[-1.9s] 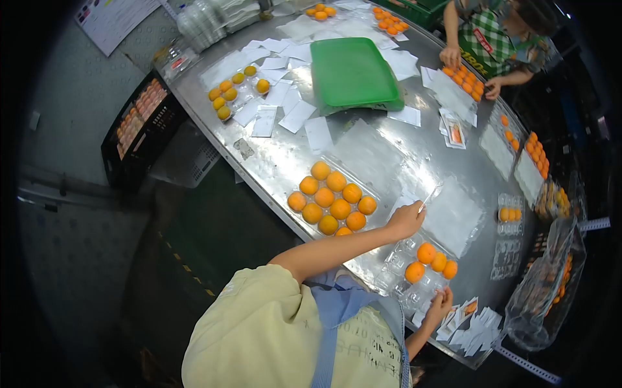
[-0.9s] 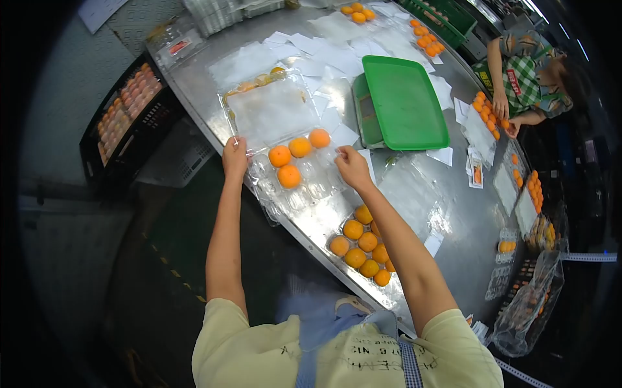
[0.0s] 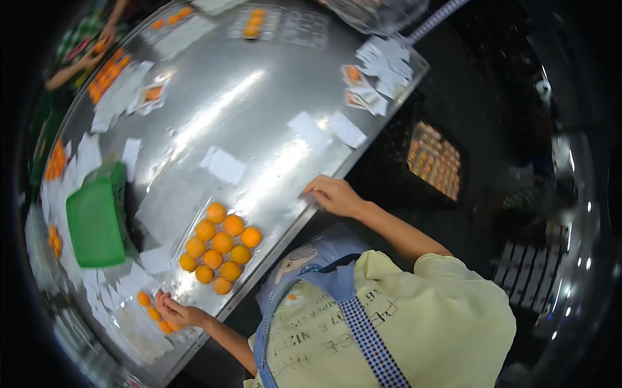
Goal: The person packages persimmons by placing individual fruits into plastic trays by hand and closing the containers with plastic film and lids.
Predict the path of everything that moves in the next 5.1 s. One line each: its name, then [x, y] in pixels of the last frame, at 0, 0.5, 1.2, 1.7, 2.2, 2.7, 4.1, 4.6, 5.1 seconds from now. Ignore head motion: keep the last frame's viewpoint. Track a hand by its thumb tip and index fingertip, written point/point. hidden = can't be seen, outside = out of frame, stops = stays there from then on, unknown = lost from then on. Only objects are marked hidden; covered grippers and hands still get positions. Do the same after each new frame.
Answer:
lidded clamshell box of persimmons: hidden [432, 162] [422, 160] [427, 156] [457, 136] [392, 127] [284, 136] [290, 144] [287, 153]
left hand: [163, 300]/[162, 293] [290, 176]/[293, 178] [367, 149]/[365, 155] [371, 159]/[368, 161] [398, 153]/[388, 141] [365, 140]/[351, 131] [263, 163]/[254, 162] [293, 180]/[296, 179] [281, 184]/[287, 185]
right hand: [316, 193]/[309, 191] [421, 159]/[423, 157] [409, 156]/[415, 157] [415, 154]/[420, 156] [474, 139]/[477, 138] [431, 123]/[428, 119] [275, 93]/[270, 82] [272, 149]/[251, 130] [267, 155]/[249, 144]

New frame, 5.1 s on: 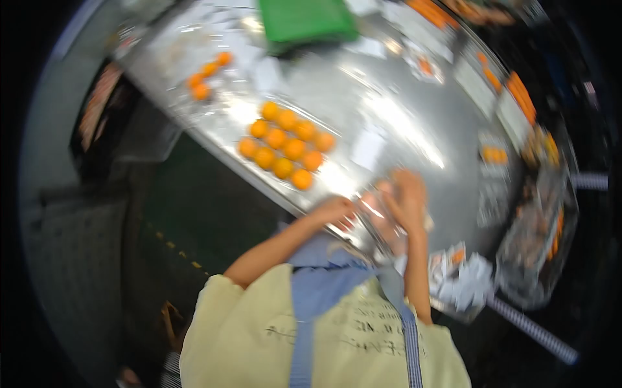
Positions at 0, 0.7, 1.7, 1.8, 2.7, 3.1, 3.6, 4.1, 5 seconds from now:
lidded clamshell box of persimmons: [391, 211] [390, 208] [386, 200] [386, 199] [388, 197] [386, 196] [388, 201] [394, 193] [399, 187]
left hand: [358, 207]/[355, 213] [373, 201]/[369, 181] [334, 216]/[335, 195] [339, 215]/[336, 196] [337, 208]/[337, 198] [340, 203]/[340, 194] [332, 197]/[329, 194] [338, 197]/[336, 192] [335, 214]/[333, 204]
right hand: [388, 193]/[397, 174] [419, 225]/[405, 233] [343, 213]/[341, 199] [342, 214]/[342, 200] [341, 207]/[344, 189] [339, 205]/[340, 188] [385, 205]/[384, 196] [441, 139]/[433, 125] [407, 215]/[410, 205]

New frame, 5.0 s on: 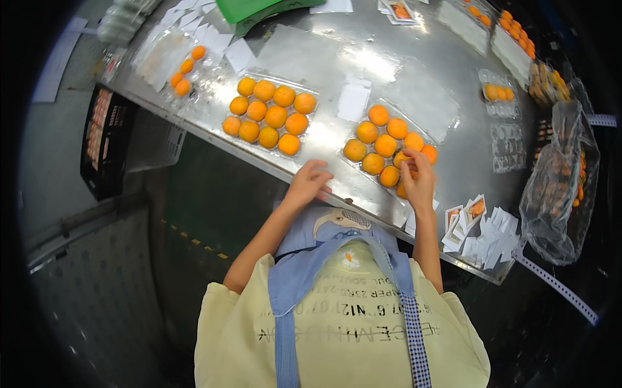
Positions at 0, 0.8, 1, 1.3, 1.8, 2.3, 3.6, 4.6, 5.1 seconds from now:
open clamshell tray of twelve persimmons: [275, 104] [275, 104] [276, 103] [280, 104] [289, 111] stops
green weighing scale: [264, 10] [264, 10] [264, 10] [264, 10] [264, 10] outside [249, 2] outside outside
left hand: [327, 175]/[326, 165] [223, 96]/[224, 92] [228, 95]/[229, 90] [225, 91]/[228, 83] [187, 4]/[193, 4] outside [219, 11]/[222, 8] [234, 91]/[240, 87] [228, 115]/[231, 115]
right hand: [405, 163]/[406, 152] [317, 130]/[324, 122] [318, 121]/[327, 117] [323, 109]/[334, 106] [230, 55]/[231, 49] [255, 37]/[262, 33] [294, 31]/[299, 27] [340, 134]/[352, 131] [339, 108]/[343, 112]

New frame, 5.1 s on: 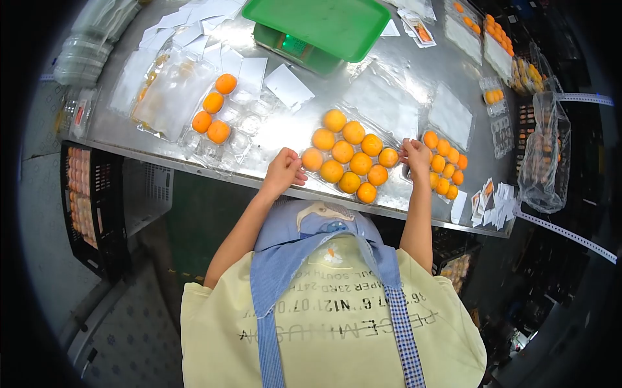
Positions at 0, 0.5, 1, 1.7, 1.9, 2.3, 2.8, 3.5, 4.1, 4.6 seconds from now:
open clamshell tray of twelve persimmons: [358, 144] [395, 151] [360, 40] [319, 3] stops
persimmon: [354, 132] [354, 132] [354, 132] [354, 132] [354, 132] [354, 132] outside [308, 151] [314, 153] [323, 148]
persimmon: [361, 163] [361, 163] [361, 163] [361, 163] [361, 163] [361, 163] [361, 163] [361, 163] [332, 19] [328, 13]
left hand: [299, 160]/[299, 159] [329, 163]/[329, 160] [276, 44]/[278, 44] [249, 11]/[251, 13] [248, 11]/[248, 14] [233, 50]/[233, 44] [286, 125]/[289, 119] [281, 114]/[292, 118] [307, 149]/[308, 128] [317, 148]/[315, 128]
right hand: [405, 139]/[403, 141] [450, 156]/[450, 152] [436, 41]/[434, 40] outside/[375, 2] [373, 3]/[376, 7] outside outside [320, 30]/[322, 17] [323, 16]/[323, 2] [326, 10]/outside

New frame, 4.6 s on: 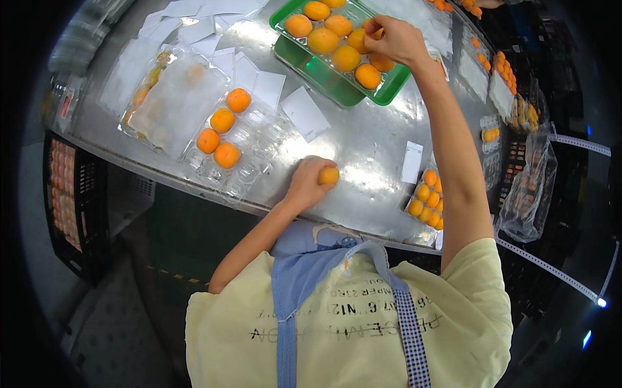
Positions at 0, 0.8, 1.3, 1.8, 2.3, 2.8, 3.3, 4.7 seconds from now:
persimmon: [328, 176] [330, 176] [399, 176] [447, 158] [447, 153] stops
persimmon: [362, 40] [399, 66] [441, 183] [457, 168] stops
persimmon: hidden [441, 205] [441, 205] [441, 205] [441, 205] [441, 206] [442, 207] [416, 218]
left hand: [332, 185]/[332, 166] [334, 183]/[331, 166] [402, 181]/[399, 164] [449, 163]/[447, 149] [450, 170]/[452, 160] [439, 188]/[445, 184] [438, 202]/[444, 196] [435, 209]/[433, 216]
right hand: [369, 44]/[373, 25] [399, 79]/[410, 57] [445, 189]/[444, 176] [457, 173]/[464, 163] [468, 191]/[472, 186] [448, 211]/[455, 203] [451, 211]/[455, 204] [453, 226]/[456, 222]

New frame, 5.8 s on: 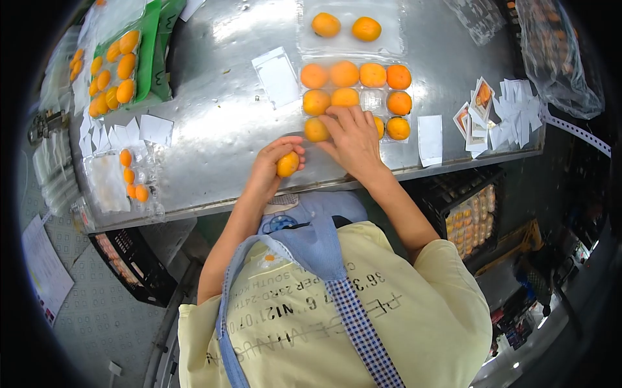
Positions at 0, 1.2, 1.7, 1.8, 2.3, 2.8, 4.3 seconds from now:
persimmon: [288, 164] [257, 173] [201, 203] [184, 197] [146, 186] [136, 160] [105, 58]
persimmon: [316, 129] [274, 155] [197, 179] [185, 173] [139, 172] [107, 76] [115, 72]
left hand: [290, 142]/[300, 140] [272, 176]/[255, 146] [170, 191]/[191, 183] [153, 193]/[169, 187] [125, 197]/[130, 177] [116, 174]/[124, 156] [114, 185]/[117, 182]
right hand: [325, 143]/[326, 119] [273, 169]/[273, 144] [187, 204]/[176, 175] [172, 199]/[168, 170] [130, 198]/[123, 170] [95, 101]/[95, 74] [95, 73]/[98, 51]

